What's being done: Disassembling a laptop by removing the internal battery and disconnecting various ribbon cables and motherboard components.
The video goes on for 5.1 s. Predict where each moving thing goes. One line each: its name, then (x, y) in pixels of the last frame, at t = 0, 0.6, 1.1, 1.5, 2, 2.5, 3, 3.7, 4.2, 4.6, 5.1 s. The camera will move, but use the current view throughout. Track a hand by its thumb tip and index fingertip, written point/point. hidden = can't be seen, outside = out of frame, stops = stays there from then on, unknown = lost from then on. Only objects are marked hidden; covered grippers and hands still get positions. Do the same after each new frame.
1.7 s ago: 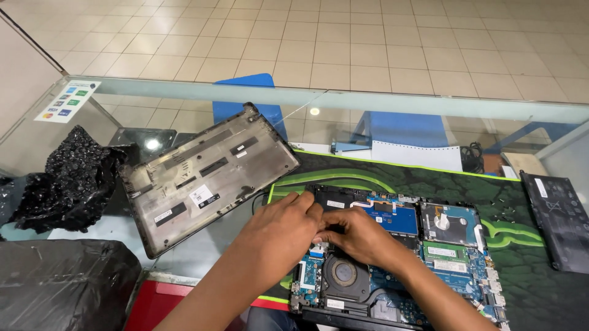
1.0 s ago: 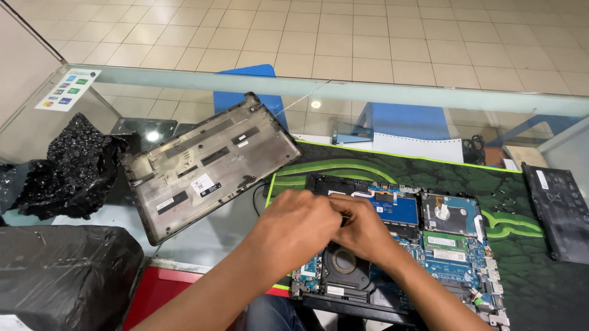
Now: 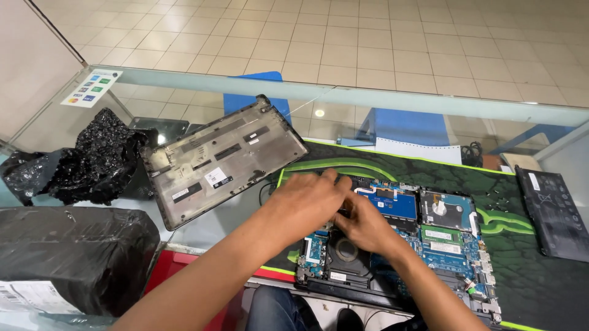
yellow-green screwdriver: hidden hidden (328, 195) (282, 191) (276, 207) stops
small wireless card with white label: (325, 220) (325, 220) (325, 220) (335, 223) hidden hidden hidden hidden (551, 209) stops
left hand: (324, 201)/(341, 185) (332, 205)/(345, 185) (323, 189)/(324, 173) (282, 205)/(271, 209) (281, 216)/(266, 223) (282, 218)/(268, 223) (284, 218)/(269, 222) (280, 217)/(266, 222) (285, 217)/(273, 224) stops
right hand: (329, 215)/(322, 201) (331, 218)/(327, 202) (329, 209)/(329, 203) (324, 220)/(330, 216) (320, 225)/(325, 223) (442, 188)/(447, 182) (564, 207)/(562, 204) (522, 206)/(520, 199) (446, 232)/(445, 224) (389, 233)/(393, 237) (392, 233)/(392, 234)

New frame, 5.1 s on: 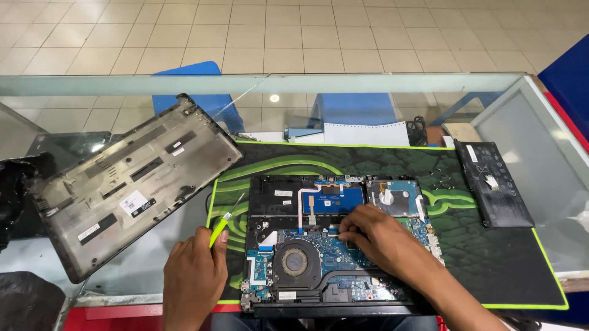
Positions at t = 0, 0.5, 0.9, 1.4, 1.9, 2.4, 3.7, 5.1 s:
yellow-green screwdriver: (220, 227) (220, 227) (221, 226) (221, 226) (220, 227) (214, 226) (227, 280) (224, 275)
left hand: (225, 237)/(212, 251) (225, 237)/(212, 251) (226, 237)/(213, 249) (226, 237)/(211, 250) (226, 238)/(213, 247) (206, 243)/(206, 225) (214, 302)/(226, 271) (206, 287)/(220, 270)
right hand: (343, 236)/(344, 236) (349, 232)/(349, 238) (341, 227)/(346, 233) (350, 218)/(347, 233) (340, 216)/(344, 221) (326, 270)/(329, 272) (289, 269)/(285, 264) (281, 275)/(276, 261)

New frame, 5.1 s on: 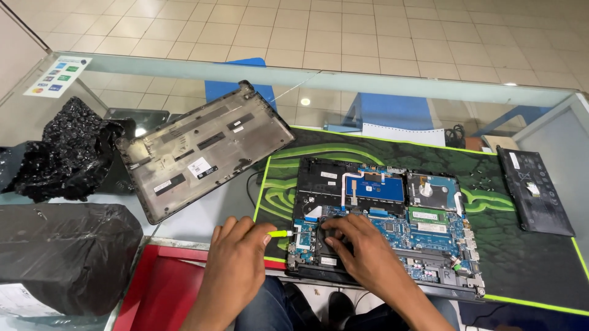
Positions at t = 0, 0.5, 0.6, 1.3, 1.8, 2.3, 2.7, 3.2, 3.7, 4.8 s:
yellow-green screwdriver: (278, 234) (283, 231) (278, 232) (273, 230) (273, 217) (260, 211) stops
left hand: (263, 241)/(274, 229) (271, 231)/(281, 225) (269, 232)/(280, 230) (262, 232)/(272, 227) (258, 223)/(269, 213) (249, 219)/(255, 209) (250, 220)/(256, 212) (248, 219)/(255, 212) (249, 218)/(255, 212) (252, 219)/(257, 212)
right hand: (327, 241)/(323, 228) (329, 243)/(326, 229) (328, 243)/(326, 228) (326, 238)/(320, 235) (316, 242)/(327, 240) (311, 244)/(321, 233) (304, 239)/(311, 237) (330, 222)/(313, 221) (319, 234)/(322, 236) (333, 258)/(338, 263)

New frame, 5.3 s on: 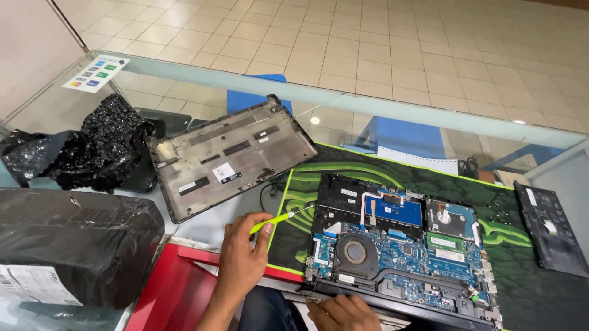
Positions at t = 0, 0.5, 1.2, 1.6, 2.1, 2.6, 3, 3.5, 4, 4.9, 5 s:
yellow-green screwdriver: (273, 221) (305, 242) (319, 253) hidden hidden hidden (391, 273) (497, 280) hidden hidden hidden
left hand: (268, 226)/(271, 219) (300, 245)/(304, 239) (287, 259)/(303, 261) (293, 263)/(296, 267) (292, 267)/(295, 269) (281, 267)/(299, 262) (385, 280)/(390, 254) (474, 295)/(494, 298) (505, 312)/(512, 304) (521, 306)/(525, 316) (561, 304)/(554, 306)
right hand: (309, 309)/(307, 304) (365, 308)/(369, 306) (369, 258)/(357, 254) (359, 264)/(355, 258) (358, 266)/(357, 259) outside outside (508, 326)/(502, 313) (507, 326)/(502, 312) (513, 319)/outside (499, 303)/(503, 309)

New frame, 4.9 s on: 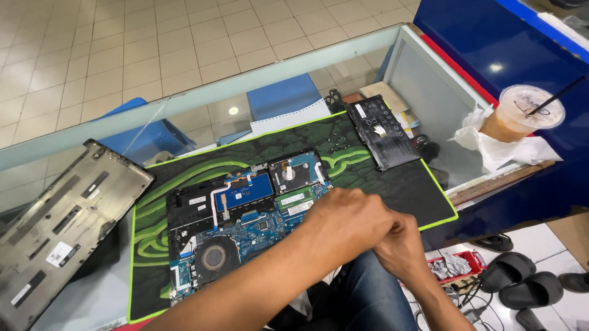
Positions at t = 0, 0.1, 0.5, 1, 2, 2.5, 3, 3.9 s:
left hand: (359, 222)/(364, 229) (372, 210)/(373, 212) (363, 213)/(357, 207) (338, 230)/(366, 209) (347, 228)/(373, 219) (325, 228)/(343, 220) (332, 251)/(354, 232) (353, 250)/(363, 251)
right hand: (369, 232)/(382, 242) (354, 225)/(357, 229) (346, 221)/(349, 220) (356, 217)/(360, 215) (355, 232)/(359, 229) (347, 234)/(355, 235) (355, 236)/(352, 235) (364, 183)/(367, 187)

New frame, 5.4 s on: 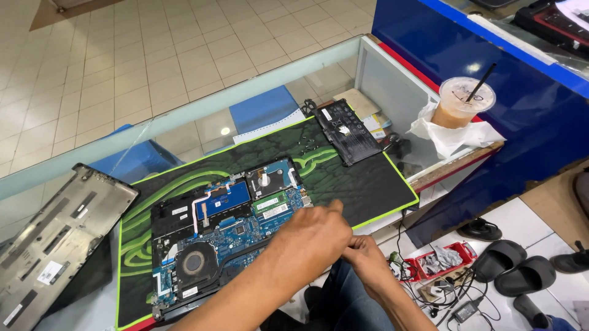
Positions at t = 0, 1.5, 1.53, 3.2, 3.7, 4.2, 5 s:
yellow-green screwdriver: hidden hidden hidden hidden outside (110, 319) hidden
right hand: (331, 250)/(332, 259) (334, 250)/(337, 260) (333, 249)/(334, 258) (315, 168)/(314, 161) (348, 204)/(351, 194) (288, 316)/(289, 330) (164, 304)/(165, 293)

